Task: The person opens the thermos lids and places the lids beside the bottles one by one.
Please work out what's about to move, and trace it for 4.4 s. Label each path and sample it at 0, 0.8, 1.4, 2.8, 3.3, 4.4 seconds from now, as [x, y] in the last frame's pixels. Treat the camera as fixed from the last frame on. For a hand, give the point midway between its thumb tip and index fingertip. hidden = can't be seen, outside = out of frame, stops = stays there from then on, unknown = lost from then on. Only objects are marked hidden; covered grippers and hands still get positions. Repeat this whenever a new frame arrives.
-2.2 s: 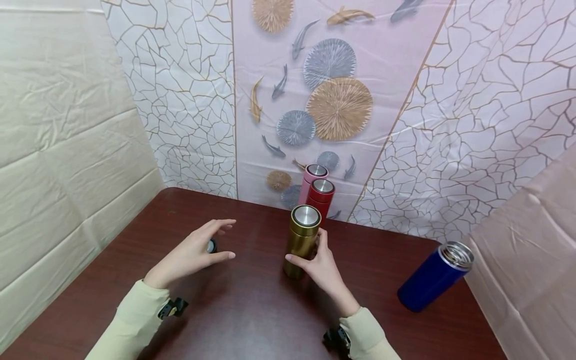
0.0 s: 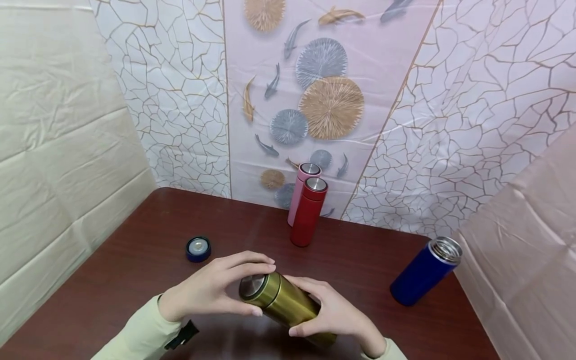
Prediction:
gold thermos bottle: [293, 306] [299, 302] [296, 281] [291, 297] [293, 294] [298, 304]
gold thermos lid: [258, 287] [265, 295] [265, 267] [259, 277] [260, 271] [262, 285]
left hand: [273, 291] [279, 296] [281, 267] [276, 278] [277, 268] [272, 283]
right hand: [290, 300] [295, 299] [298, 280] [293, 294] [296, 293] [300, 302]

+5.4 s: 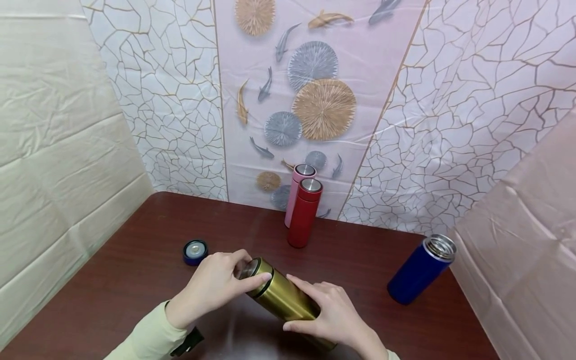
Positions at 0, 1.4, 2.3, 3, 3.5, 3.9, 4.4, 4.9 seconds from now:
gold thermos lid: [255, 275] [253, 285] [256, 283] [253, 285] [249, 284] [248, 284] [253, 286] [254, 285]
left hand: [266, 271] [265, 282] [266, 280] [263, 285] [258, 280] [256, 276] [269, 289] [270, 288]
right hand: [291, 300] [297, 304] [300, 300] [299, 302] [298, 301] [299, 300] [300, 299] [304, 301]

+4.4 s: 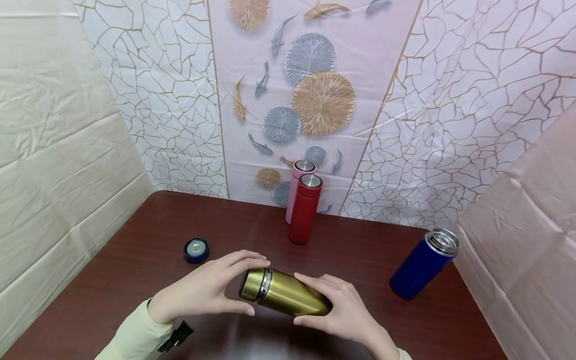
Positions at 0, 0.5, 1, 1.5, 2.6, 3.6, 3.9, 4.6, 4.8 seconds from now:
gold thermos lid: [252, 284] [253, 284] [244, 276] [233, 257] [158, 225] [167, 237] [168, 237] [163, 244] [163, 245]
left hand: [269, 287] [270, 286] [258, 280] [249, 259] [174, 222] [180, 233] [180, 234] [173, 245] [173, 245]
right hand: [301, 296] [304, 298] [307, 294] [310, 292] stops

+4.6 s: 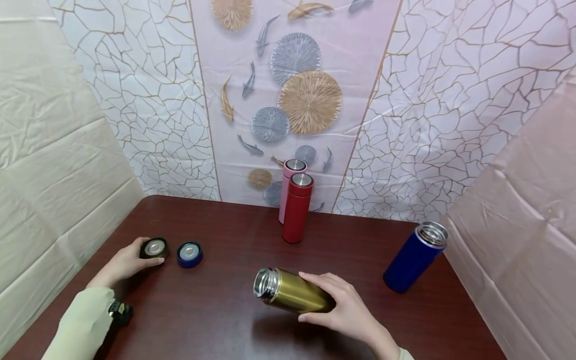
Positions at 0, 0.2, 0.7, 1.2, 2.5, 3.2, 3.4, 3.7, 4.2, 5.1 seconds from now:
gold thermos bottle: [293, 292] [295, 290] [317, 270] [346, 253] [363, 248] [369, 249] stops
left hand: [165, 249] [165, 250] [165, 249] [166, 250] [165, 250] [166, 250] [165, 250] [166, 250] [165, 249] [164, 235]
right hand: [305, 294] [307, 292] [325, 268] [354, 250] [372, 245] [377, 246] [378, 247] [379, 247] [380, 250] [397, 242]

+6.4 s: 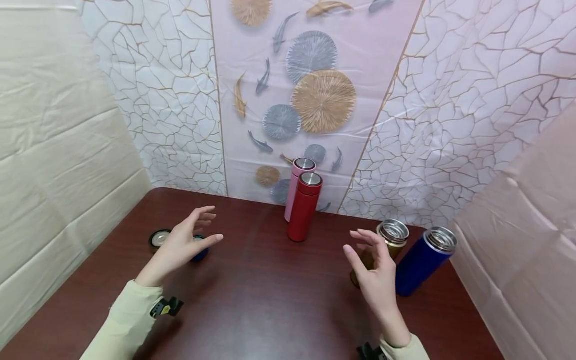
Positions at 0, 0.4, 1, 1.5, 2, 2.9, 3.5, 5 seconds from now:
red thermos bottle: [304, 207] [304, 207] [305, 205] [305, 205] [306, 212] [314, 235] [329, 257] [290, 308]
left hand: [226, 220] [228, 223] [237, 230] [240, 234] [243, 235] [246, 238] [252, 244] [284, 295]
right hand: [357, 237] [339, 208] [313, 193] [306, 200] [307, 207] [313, 228] [326, 252] [289, 311]

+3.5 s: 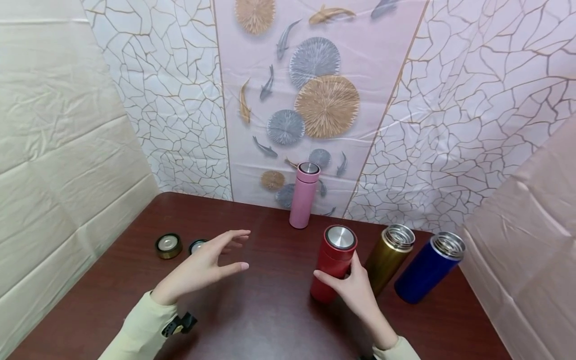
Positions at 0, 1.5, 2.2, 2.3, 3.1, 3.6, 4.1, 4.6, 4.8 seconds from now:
red thermos bottle: [333, 262] [293, 314] [292, 335] [294, 333] [303, 303] [298, 318] [293, 334] [291, 330] [292, 327]
left hand: [256, 248] [287, 300] [288, 327] [291, 326] [301, 300] [301, 315] [292, 337] [291, 327] [292, 324]
right hand: [330, 257] [293, 316] [290, 332] [292, 331] [304, 304] [298, 319] [293, 333] stops

